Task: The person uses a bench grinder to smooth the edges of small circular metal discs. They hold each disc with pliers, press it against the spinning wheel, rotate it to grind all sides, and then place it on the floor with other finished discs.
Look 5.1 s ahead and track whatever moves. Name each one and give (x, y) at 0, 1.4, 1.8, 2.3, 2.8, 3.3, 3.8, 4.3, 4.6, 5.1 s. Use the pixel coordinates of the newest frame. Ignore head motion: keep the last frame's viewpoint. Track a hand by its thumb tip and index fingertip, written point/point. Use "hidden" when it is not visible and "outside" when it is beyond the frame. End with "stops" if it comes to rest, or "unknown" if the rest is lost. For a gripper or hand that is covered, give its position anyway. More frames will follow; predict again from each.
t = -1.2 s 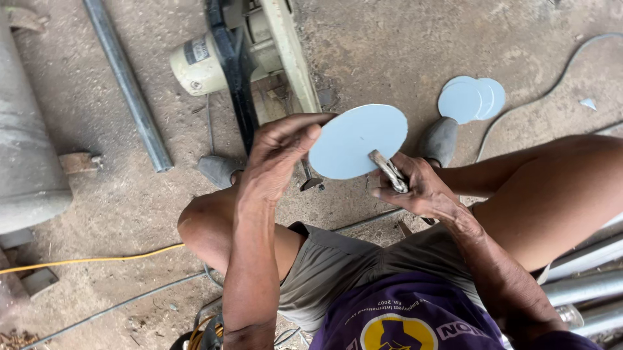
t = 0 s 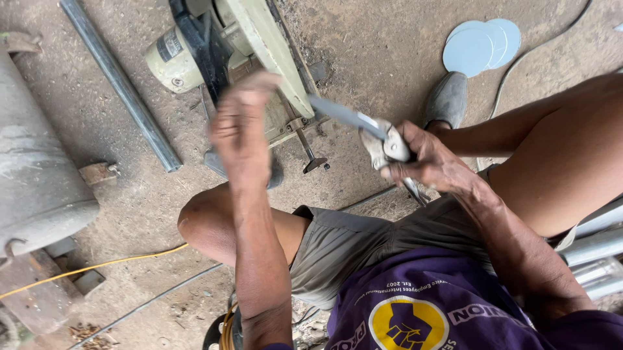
light blue metal disc: (346, 116) (298, 101) (299, 106) (307, 88) (343, 32) (333, 47) (308, 66) stops
silver locking pliers: (394, 154) (315, 139) (327, 138) (336, 135) (364, 104) (347, 107) (313, 118) (305, 119) (304, 122) (332, 107)
left hand: (254, 97)/(266, 91) (232, 122)/(225, 127) (232, 118)/(226, 124) (236, 115)/(231, 122) (242, 105)/(237, 115) (238, 112)/(233, 119) (233, 117)/(227, 122) stops
right hand: (383, 171)/(389, 150) (315, 126)/(307, 136) (317, 145)/(317, 134) (321, 138)/(320, 122) (362, 101)/(355, 95) (336, 107)/(332, 96) (308, 113)/(311, 109) (300, 120)/(310, 97) (300, 125)/(313, 99) (332, 111)/(328, 106)

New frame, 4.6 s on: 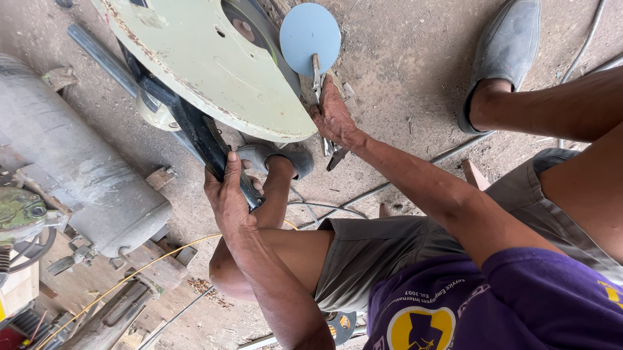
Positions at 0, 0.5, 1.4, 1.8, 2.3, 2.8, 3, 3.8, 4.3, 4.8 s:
light blue metal disc: (310, 39) (307, 37) (300, 63) (308, 72) (340, 70) (402, 12) outside (316, 41) (306, 45) (307, 62)
silver locking pliers: (321, 100) (350, 75) (323, 113) (327, 114) (378, 113) (400, 96) (405, 85) (351, 93) (329, 97) (346, 99)
left hand: (232, 152)/(231, 151) (232, 149)/(230, 149) (233, 151)/(232, 150) (233, 149)/(234, 150) (235, 141)/(234, 145) (236, 140)/(232, 141) (235, 140)/(232, 140) (229, 149)/(229, 149) (229, 156)/(227, 156) (231, 154)/(230, 156)
right hand: (318, 104)/(326, 71) (350, 81)/(345, 75) (307, 117)/(328, 104) (322, 134)/(338, 117) (373, 119)/(374, 109) (385, 82)/(386, 85) (390, 86)/(388, 80) (345, 96)/(349, 65) (325, 107)/(331, 86) (347, 107)/(347, 88)

